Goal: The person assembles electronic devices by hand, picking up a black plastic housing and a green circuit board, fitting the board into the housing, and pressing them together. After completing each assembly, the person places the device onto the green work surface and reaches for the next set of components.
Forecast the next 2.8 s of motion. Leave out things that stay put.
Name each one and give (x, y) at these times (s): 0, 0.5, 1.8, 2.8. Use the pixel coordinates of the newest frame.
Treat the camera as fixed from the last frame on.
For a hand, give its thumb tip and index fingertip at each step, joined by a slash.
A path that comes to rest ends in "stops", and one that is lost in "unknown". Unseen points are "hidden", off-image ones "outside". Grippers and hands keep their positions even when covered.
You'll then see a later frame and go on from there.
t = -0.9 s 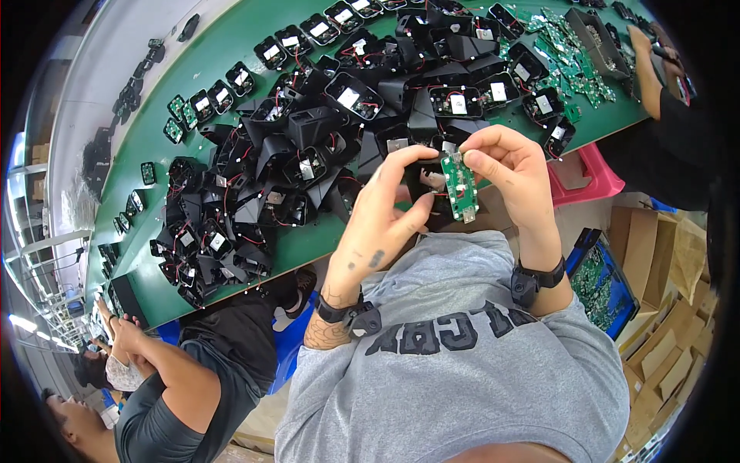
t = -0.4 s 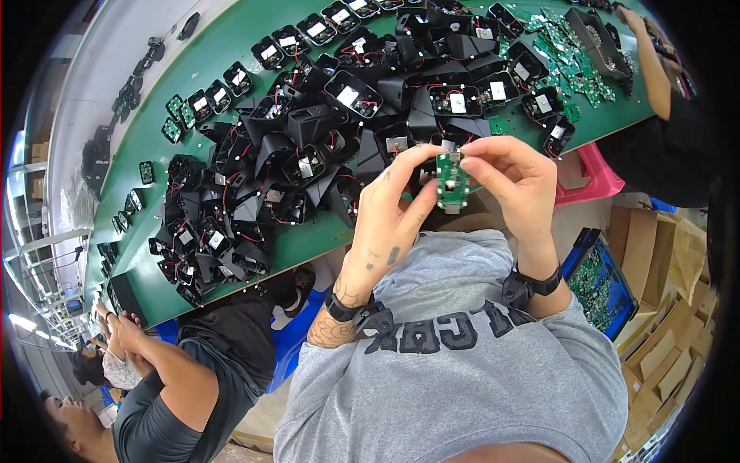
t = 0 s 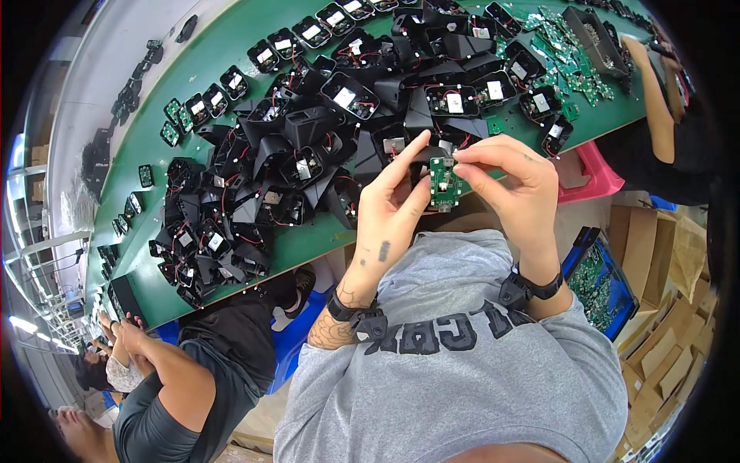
green circuit board: (444, 182) (439, 180) (446, 175) (443, 160)
black plastic housing: (430, 181) (434, 181) (445, 174) (442, 160)
left hand: (429, 182)/(420, 132) (430, 194)/(416, 135) (448, 199)/(419, 130) (435, 184)/(424, 124)
right hand: (464, 172)/(460, 154) (461, 168)/(460, 149) (451, 173)/(435, 138) (450, 158)/(441, 125)

